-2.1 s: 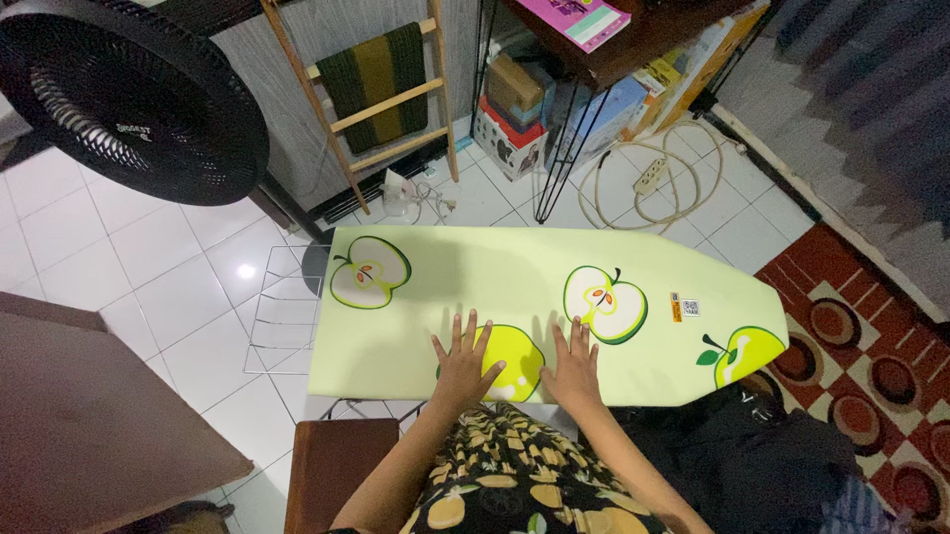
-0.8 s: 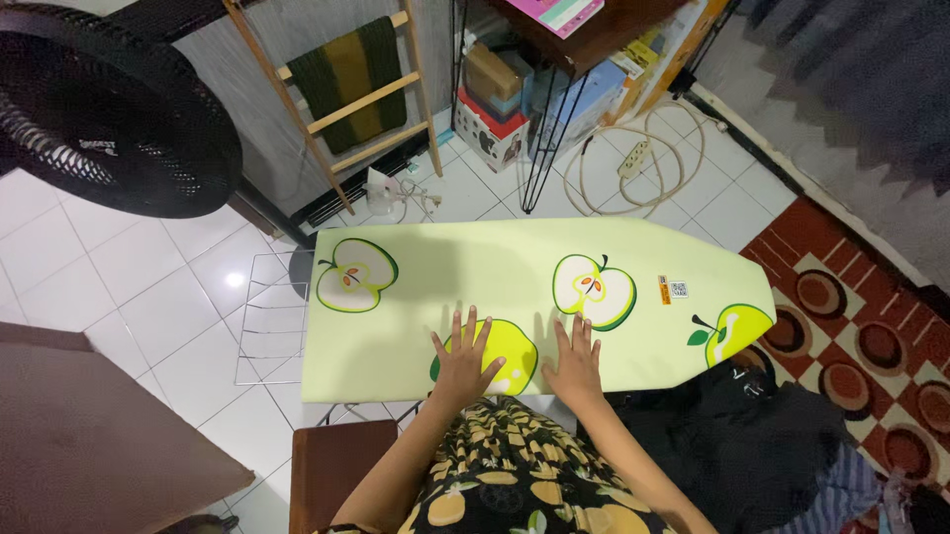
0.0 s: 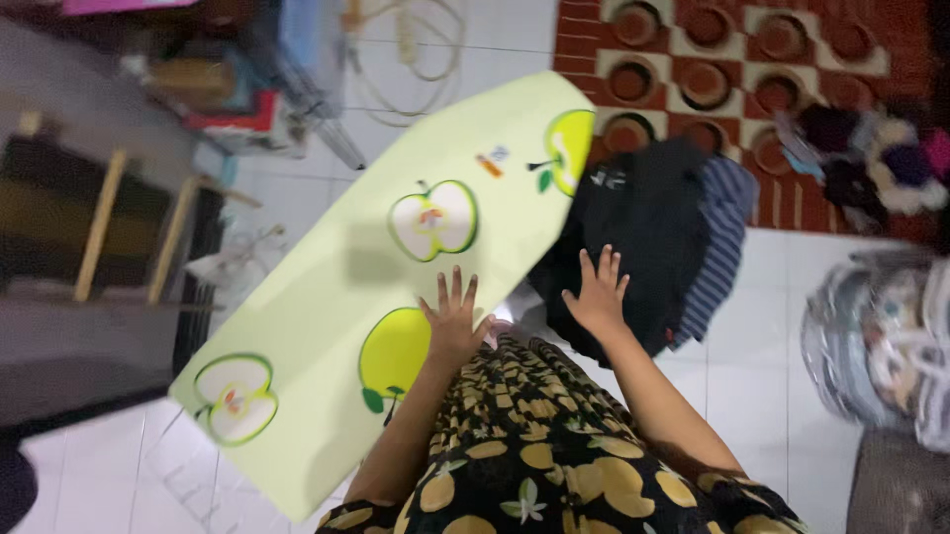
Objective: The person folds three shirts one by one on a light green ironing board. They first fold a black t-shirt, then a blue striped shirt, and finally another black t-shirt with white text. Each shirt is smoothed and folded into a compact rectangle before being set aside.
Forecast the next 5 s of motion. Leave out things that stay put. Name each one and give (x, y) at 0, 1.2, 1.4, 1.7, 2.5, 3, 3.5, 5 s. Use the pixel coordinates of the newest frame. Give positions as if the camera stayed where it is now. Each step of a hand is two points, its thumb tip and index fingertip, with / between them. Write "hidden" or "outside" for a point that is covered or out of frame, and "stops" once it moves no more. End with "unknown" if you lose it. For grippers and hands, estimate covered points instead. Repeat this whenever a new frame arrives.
black t-shirt: (641, 237) (593, 239) (552, 197) (386, 176) (442, 238) (453, 237) (440, 252) (402, 264)
left hand: (492, 317)/(472, 277) (524, 226)/(511, 179) (385, 151)/(393, 111) (96, 198)/outside (396, 352)/(376, 349) (417, 336)/(418, 352) (360, 377)/(363, 391) (316, 357)/(320, 352)
right hand: (565, 295)/(586, 251) (660, 190)/(667, 168) (618, 137)/(627, 60) (630, 19)/outside (592, 188)/(579, 172) (596, 160)/(587, 149) (598, 166)/(586, 158) (519, 111)/(493, 109)

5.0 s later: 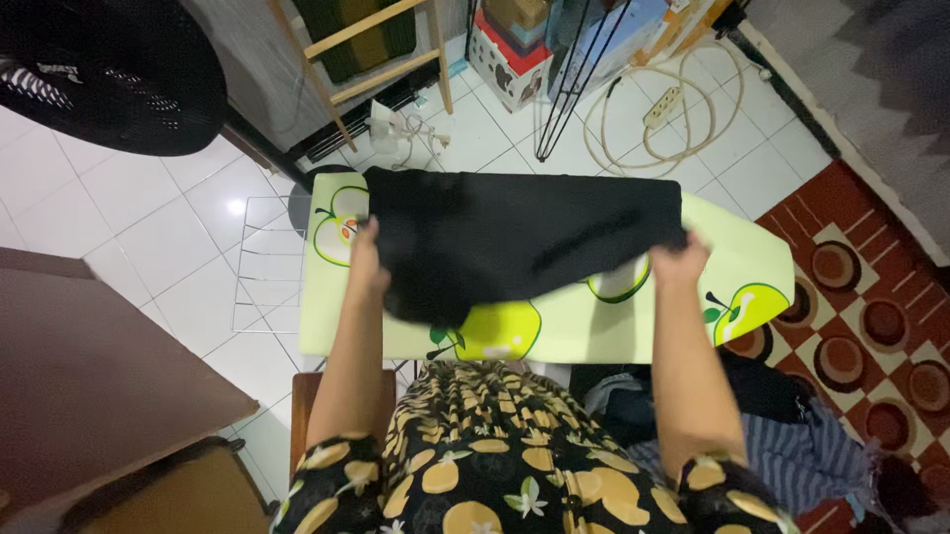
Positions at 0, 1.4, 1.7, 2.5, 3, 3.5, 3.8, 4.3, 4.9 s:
black t-shirt: (520, 234) (514, 239) (524, 244) (526, 245) (517, 252) (510, 248) (501, 250) (478, 243) (464, 262)
left hand: (376, 221)/(377, 221) (386, 310)/(371, 320) (368, 222)/(361, 203) (372, 153)/(358, 147) (353, 237)/(349, 248) (360, 270)/(352, 282) (355, 285)/(342, 286) (509, 278)/(504, 240) (506, 264)/(495, 229)
right hand: (693, 225)/(678, 204) (532, 278)/(536, 266) (461, 300)/(470, 293) (455, 306)/(468, 307) (452, 306)/(467, 307) (460, 298)/(466, 299) (517, 299)/(521, 271) (505, 270)/(507, 238) (498, 239)/(498, 209)

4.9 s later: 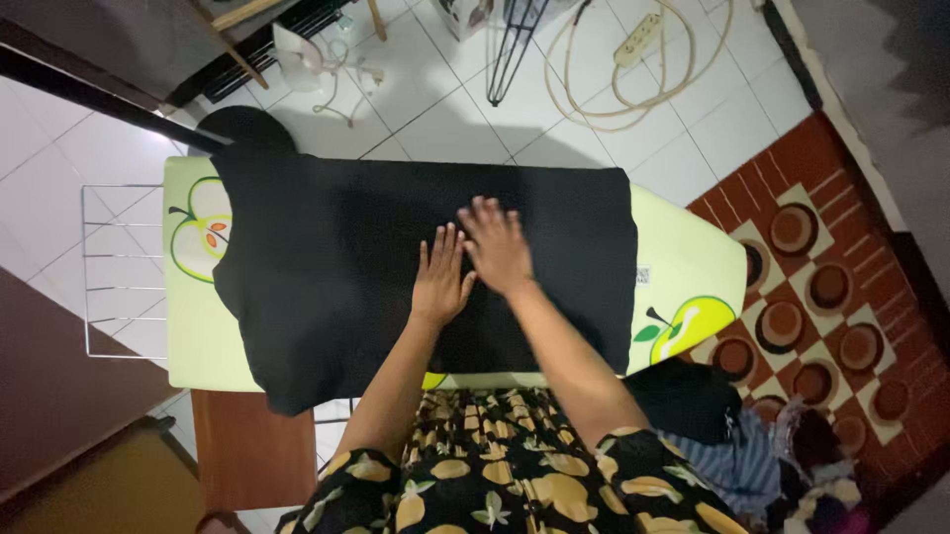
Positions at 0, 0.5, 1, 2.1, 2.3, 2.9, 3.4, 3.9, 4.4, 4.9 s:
black t-shirt: (430, 270) (447, 255) (465, 256) (441, 254) (438, 254) (453, 263) (468, 240) (463, 241) (468, 239) (455, 235)
left hand: (478, 272)/(465, 232) (358, 223)/(343, 185) (215, 172)/(215, 164) (318, 327)/(279, 300) (303, 345)/(256, 330) (294, 349)/(312, 349) (299, 274)/(281, 271) (284, 287)/(268, 288) (459, 309)/(458, 272) (438, 322)/(437, 286)
right hand: (469, 243)/(469, 208) (462, 247)/(457, 207) (412, 281)/(399, 250) (487, 302)/(495, 264) (539, 306)/(552, 271) (625, 327)/(616, 315) (653, 251)/(677, 249) (650, 255)/(672, 243) (536, 272)/(551, 244) (566, 274)/(590, 245)

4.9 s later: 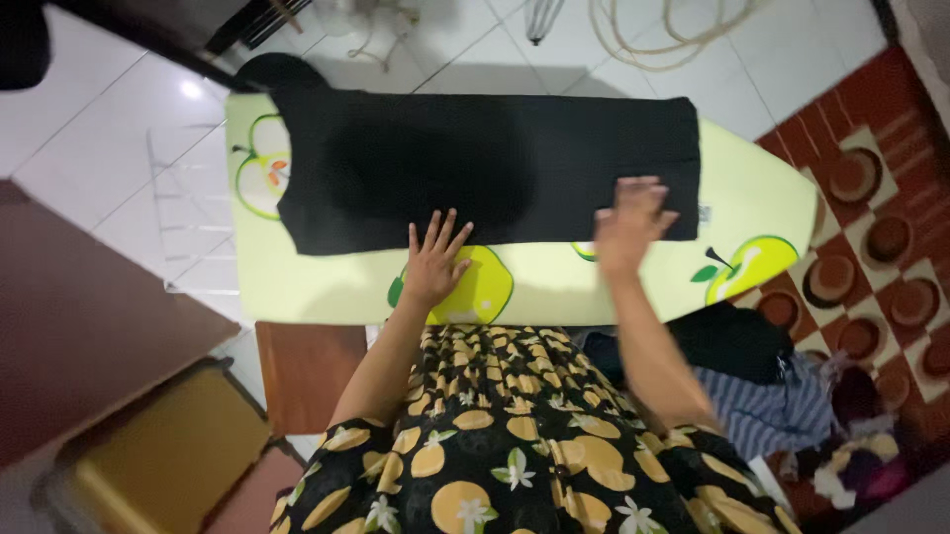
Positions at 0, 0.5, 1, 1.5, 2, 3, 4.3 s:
black t-shirt: (487, 169) (505, 162) (514, 170) (530, 162) (534, 182) (525, 175) (514, 207)
left hand: (470, 259)/(469, 223) (355, 241)/(332, 219) (374, 185)/(367, 179) (386, 140)/(388, 143) (398, 189)/(364, 174) (407, 251)/(428, 217) (412, 338)/(407, 290)
right hand: (602, 209)/(629, 176) (507, 223)/(515, 183) (453, 142)/(480, 144) (488, 132)/(492, 130) (461, 192)/(463, 165) (661, 225)/(705, 234) (715, 288)/(747, 285)

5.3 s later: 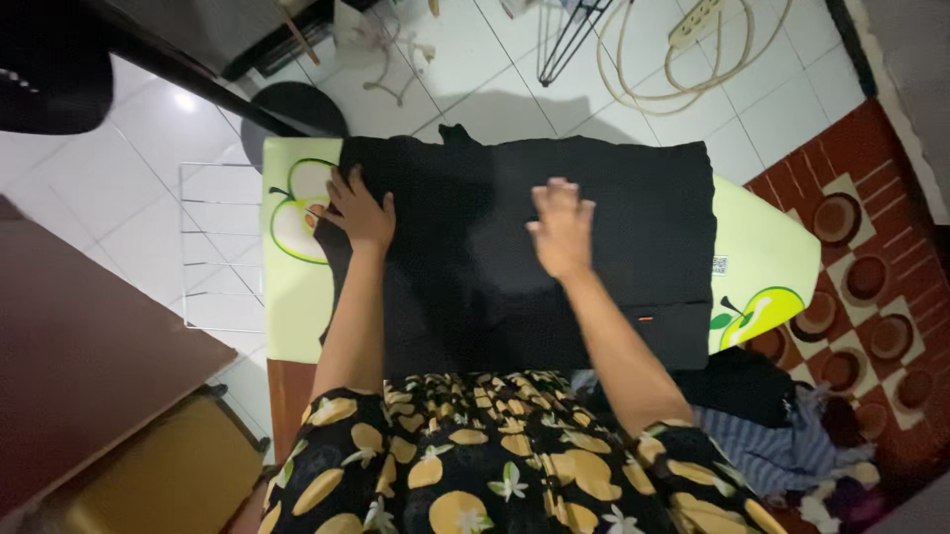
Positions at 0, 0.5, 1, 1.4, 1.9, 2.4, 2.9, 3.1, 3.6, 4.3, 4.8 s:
black t-shirt: (517, 255) (517, 276) (513, 277) (487, 280) (497, 305) (506, 308) (516, 317) (505, 319) (501, 314) (493, 305) (491, 287)
left hand: (390, 197)/(354, 169) (376, 189)/(330, 168) (337, 148)/(313, 138) (308, 224)/(283, 209) (327, 294)/(314, 274) (489, 282)/(514, 262) (543, 296)/(559, 278) (544, 325)/(571, 297) (350, 237)/(313, 216) (329, 300)/(325, 291) (312, 213)/(282, 198)
right hand: (532, 227)/(543, 189) (632, 181)/(636, 163) (657, 161)/(660, 164) (668, 237)/(674, 219) (671, 285)/(670, 277) (674, 304)/(675, 293) (639, 292)/(653, 264) (587, 291)/(605, 255) (529, 244)/(531, 234) (470, 345)/(433, 324) (460, 347)/(416, 330)

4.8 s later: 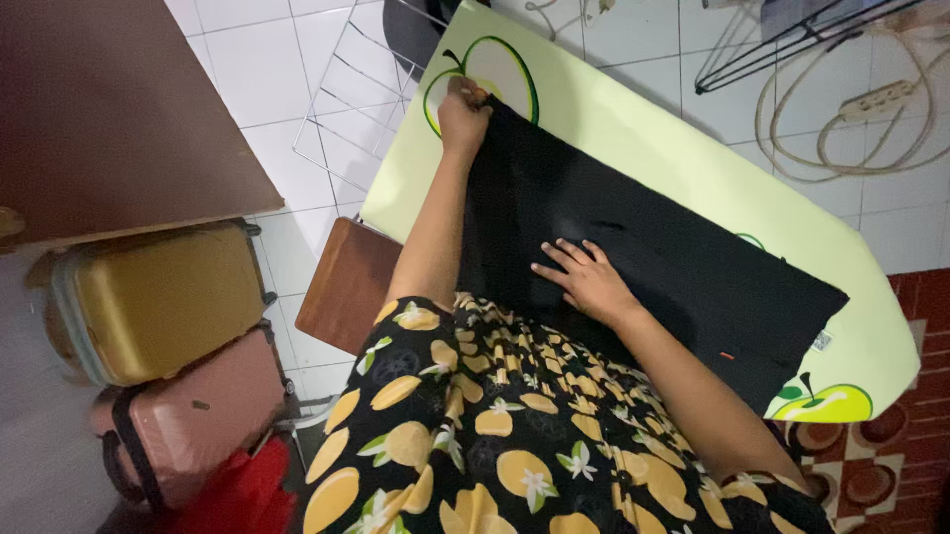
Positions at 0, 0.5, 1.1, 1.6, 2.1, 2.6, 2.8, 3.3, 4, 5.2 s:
black t-shirt: (631, 260) (636, 261) (639, 259) (635, 269) (608, 266) (606, 262) (607, 263) (550, 212) (552, 223) (578, 241)
left hand: (490, 103)/(471, 74) (513, 167)/(514, 162) (543, 218)/(550, 180) (570, 226)/(554, 174) (612, 287)/(635, 250) (609, 282)/(636, 246) (612, 265)/(618, 236) (449, 187)/(481, 182) (503, 149)/(481, 131) (543, 231)/(550, 187)
right hand: (564, 299)/(533, 265) (595, 200)/(601, 199) (563, 220)/(573, 180) (683, 269)/(714, 251) (787, 348)/(793, 359) (771, 344)/(783, 346) (778, 324)/(785, 307) (499, 181)/(512, 167) (670, 206)/(676, 203) (660, 253)/(699, 234)

